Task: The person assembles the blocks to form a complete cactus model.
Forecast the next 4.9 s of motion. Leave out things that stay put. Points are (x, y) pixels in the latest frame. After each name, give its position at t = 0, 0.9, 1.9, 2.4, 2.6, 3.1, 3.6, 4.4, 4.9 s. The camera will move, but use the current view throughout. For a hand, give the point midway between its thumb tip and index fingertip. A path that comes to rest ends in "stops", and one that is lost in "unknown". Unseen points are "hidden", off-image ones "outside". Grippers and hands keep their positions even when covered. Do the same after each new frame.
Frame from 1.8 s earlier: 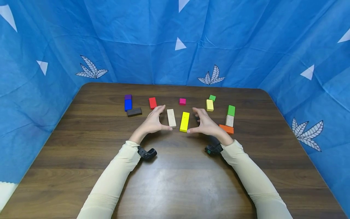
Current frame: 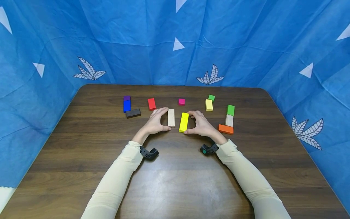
long natural wood block: (171, 117) (170, 127) (176, 150) (177, 153) stops
long bright yellow block: (184, 122) hidden (180, 125) (177, 128) stops
left hand: (169, 118) (169, 128) (175, 152) (175, 156) (176, 156) (176, 156) (176, 156) (176, 156) (174, 146)

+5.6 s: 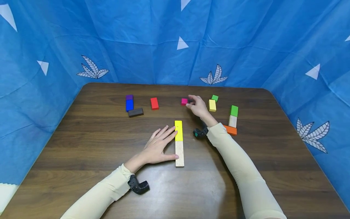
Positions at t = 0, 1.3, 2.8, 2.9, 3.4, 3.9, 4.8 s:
small magenta block: (184, 102) (183, 108) (178, 117) stops
right hand: (187, 100) (186, 107) (180, 115) (180, 116) (180, 116) (180, 117) (189, 117)

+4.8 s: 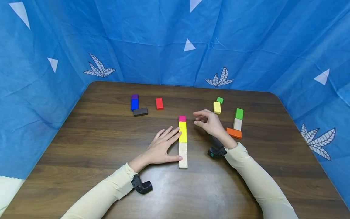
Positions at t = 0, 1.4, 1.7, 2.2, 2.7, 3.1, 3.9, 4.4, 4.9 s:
orange block: (234, 133) (234, 133) (234, 133) (234, 133) (232, 133) (225, 131) (201, 126) (195, 127) (194, 128)
right hand: (194, 118) (241, 135) (241, 135) (242, 136) (241, 136) (232, 134) (207, 128) (201, 128) (200, 129)

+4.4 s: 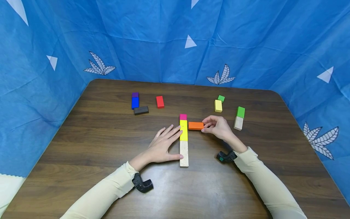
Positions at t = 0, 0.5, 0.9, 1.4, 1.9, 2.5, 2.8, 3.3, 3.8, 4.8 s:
right hand: (202, 127) (201, 128) (201, 128) (201, 128) (222, 120) (246, 119) (244, 121) (243, 122) stops

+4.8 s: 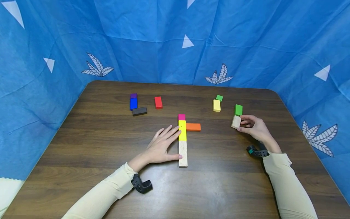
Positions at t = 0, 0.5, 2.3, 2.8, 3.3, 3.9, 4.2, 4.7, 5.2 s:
short natural wood block: (236, 122) (224, 116) (198, 117) stops
right hand: (240, 122) (228, 117) (200, 117) (200, 118) (201, 118) (229, 104) (242, 104) (243, 109) (242, 111)

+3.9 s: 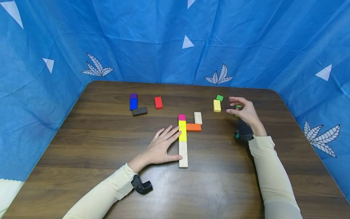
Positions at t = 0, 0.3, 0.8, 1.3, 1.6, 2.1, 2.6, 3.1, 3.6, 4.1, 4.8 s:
green rectangular block: (238, 108) (238, 108) (239, 111) (239, 111) (239, 111) (239, 107) (219, 98) (199, 101) (200, 104) (200, 106) (199, 106)
right hand: (229, 104) (243, 104) (244, 110) (243, 111) (243, 110) (243, 107) (223, 98) (202, 101) (204, 103) (203, 105) (203, 106)

